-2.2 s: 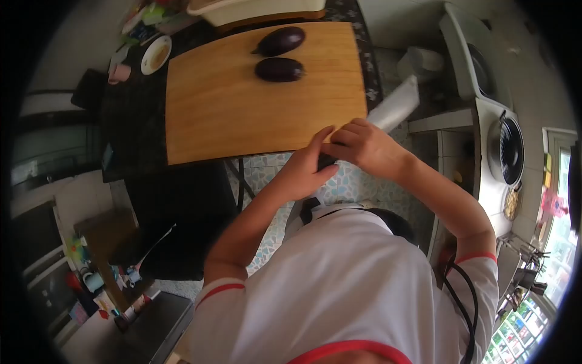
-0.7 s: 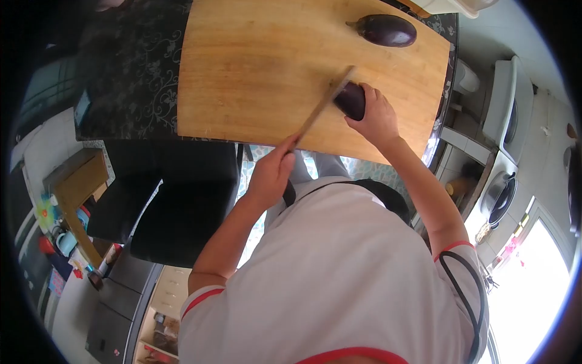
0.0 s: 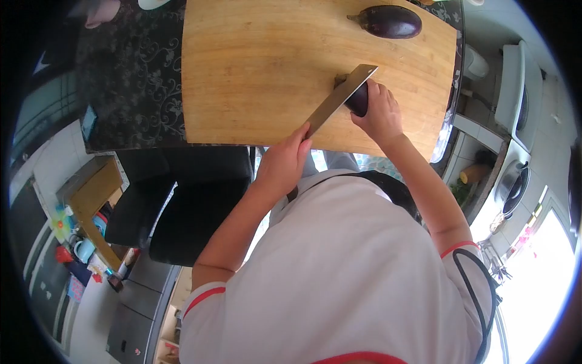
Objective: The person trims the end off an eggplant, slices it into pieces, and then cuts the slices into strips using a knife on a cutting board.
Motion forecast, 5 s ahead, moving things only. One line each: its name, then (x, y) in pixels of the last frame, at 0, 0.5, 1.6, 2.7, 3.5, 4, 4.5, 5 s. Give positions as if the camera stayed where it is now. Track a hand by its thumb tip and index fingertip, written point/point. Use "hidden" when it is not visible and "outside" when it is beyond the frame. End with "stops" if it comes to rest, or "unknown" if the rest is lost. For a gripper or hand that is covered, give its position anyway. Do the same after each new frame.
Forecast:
steel cleaver with black handle: (338, 98) (351, 76) (302, 92) (314, 103) (267, 51) (255, 28) stops
slender purple eggplant: (360, 98) (357, 97) (384, 72) (384, 72) (384, 72) (380, 67) (379, 75) (369, 87)
plump purple eggplant: (389, 22) (389, 22) (382, 12) (333, 107) (385, 17) (390, 28) stops
left hand: (309, 141)/(306, 125) (324, 106)/(320, 107) (281, 130)/(289, 138) (279, 142)/(278, 135) (247, 100)/(242, 86) (242, 66)/(234, 46) (362, 70)/(367, 56) (355, 56)/(357, 45)
right hand: (356, 110)/(367, 82) (355, 110)/(367, 81) (384, 28)/outside (335, 125)/(344, 93) (381, 32)/(396, 4) (369, 78)/(392, 49) (352, 87)/(383, 56) (383, 81)/(358, 71)

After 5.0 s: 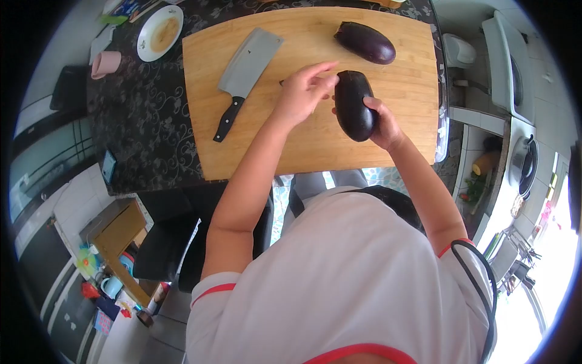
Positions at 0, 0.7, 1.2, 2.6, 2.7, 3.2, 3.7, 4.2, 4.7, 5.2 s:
steel cleaver with black handle: (247, 67) (247, 67) (247, 67) (247, 67) (247, 67) (249, 68) (249, 71) (254, 91) (253, 95) (259, 98)
slender purple eggplant: (355, 106) (357, 86) (360, 89) (360, 89) (360, 89) (360, 89) (360, 89) (355, 96) (348, 49) (356, 47)
plump purple eggplant: (366, 43) (366, 43) (364, 42) (354, 45) (354, 45) (331, 32) (293, 91) (285, 102) (285, 102) (287, 111)
green eggplant stem trimmings: (290, 88) (293, 88) (316, 85) (384, 31) stops
left hand: (335, 80)/(335, 70) (303, 97)/(288, 73) (318, 90)/(317, 76) (322, 25)/(322, 22) (330, 18)/(331, 12) (246, 123)/(228, 102) (242, 120)/(230, 93) (253, 136)/(245, 123) (251, 141)/(246, 131) (251, 146)/(249, 135)
right hand: (365, 97)/(343, 92) (354, 102)/(357, 68) (353, 68)/(371, 33) (350, 59)/(360, 29) (349, 57)/(360, 29) (350, 14)/(331, 22) (290, 112)/(297, 75) (350, 112)/(348, 68) (343, 61)/(339, 26) (305, 116)/(278, 96)

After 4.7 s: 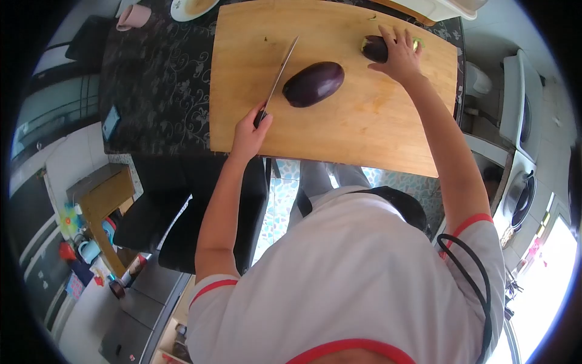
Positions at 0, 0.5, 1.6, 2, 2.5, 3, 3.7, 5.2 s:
steel cleaver with black handle: (279, 75) (285, 78) (334, 115) (318, 111) (309, 120) (317, 122) (313, 115) (318, 106)
slender purple eggplant: (382, 50) (390, 51) (390, 51) (390, 51) (390, 51) (390, 51) (386, 49) (387, 34)
plump purple eggplant: (313, 84) (314, 94) (344, 118) (341, 113) (340, 114) (337, 113) (342, 112) (335, 106)
left hand: (270, 116)/(266, 106) (270, 121)/(269, 110) (299, 139)/(300, 127) (290, 138)/(298, 138) (279, 158)/(286, 152) (281, 158)/(286, 146) (277, 155)/(284, 142) (282, 140)/(283, 134)
right hand: (375, 60)/(379, 28) (330, 103)/(309, 78) (340, 121)/(340, 113) (337, 118)/(339, 110) (339, 134)/(340, 109) (332, 128)/(342, 102) (382, 62)/(390, 34) (325, 108)/(328, 94)

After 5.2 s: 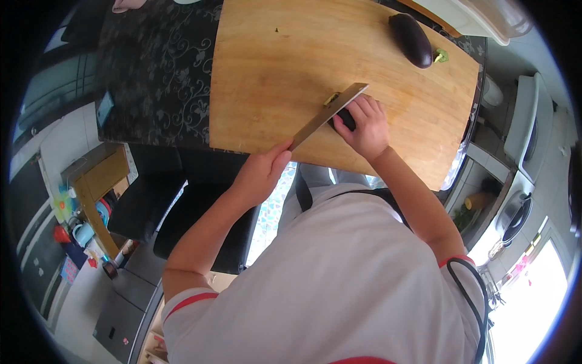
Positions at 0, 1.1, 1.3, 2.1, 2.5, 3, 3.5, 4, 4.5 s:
steel cleaver with black handle: (329, 112) (345, 124) (348, 123) (381, 106) (374, 97) (351, 110) (376, 103) (355, 99) (362, 97)
plump purple eggplant: (348, 116) (352, 117) (354, 117) (360, 117) stops
left hand: (289, 153)/(289, 142) (304, 160)/(304, 148) (300, 156)/(300, 146) (339, 122)/(336, 115) (338, 112)/(327, 122) (301, 129)/(300, 131) (336, 116)/(330, 114) (312, 115)/(305, 122) (318, 114)/(315, 112)
right hand: (338, 117)/(342, 103) (353, 121)/(360, 107) (355, 122)/(361, 110) (357, 122)/(359, 112) (359, 123)/(360, 113) (357, 117)/(359, 109) stops

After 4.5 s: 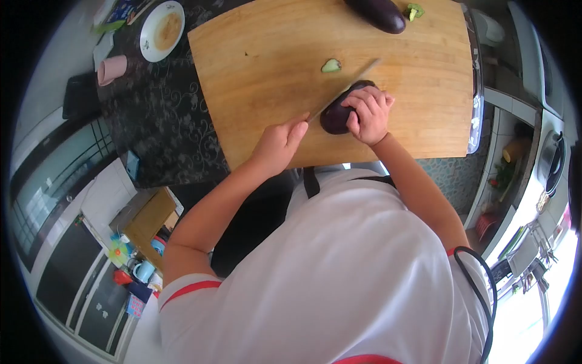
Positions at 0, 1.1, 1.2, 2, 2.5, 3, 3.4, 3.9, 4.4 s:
steel cleaver with black handle: (344, 90) (332, 102) (334, 110) (369, 87) (358, 91) (353, 86) (353, 102) (364, 90) (354, 93)
left hand: (305, 124)/(306, 120) (291, 141)/(296, 142) (291, 145)/(297, 144) (328, 121)/(327, 119) (323, 122)/(315, 129) (320, 114)/(318, 111) (310, 134)/(309, 141) (328, 124)/(320, 134) (324, 121)/(315, 132)

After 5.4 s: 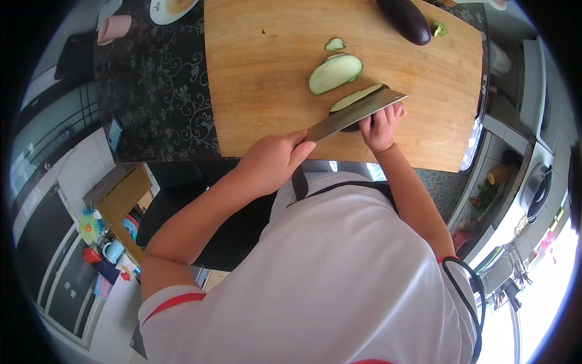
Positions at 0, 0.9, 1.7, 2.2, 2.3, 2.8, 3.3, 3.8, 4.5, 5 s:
steel cleaver with black handle: (356, 111) (359, 110) (333, 103) (327, 95) (330, 95) (363, 109) (384, 92) (369, 95) (364, 99) (368, 106)
left hand: (310, 143)/(306, 143) (311, 136)/(310, 137) (290, 138)/(292, 139) (287, 130)/(284, 154) (291, 130)/(288, 152) (321, 138)/(321, 133) (349, 119)/(338, 128) (334, 122)/(327, 125) (329, 119)/(319, 126) (325, 130)/(314, 140)
right hand: (364, 112)/(365, 107) (363, 112)/(363, 108) (372, 131)/(364, 110) (387, 99)/(371, 103) (371, 107)/(371, 112) (360, 119)/(363, 111) (360, 114)/(361, 108) stops

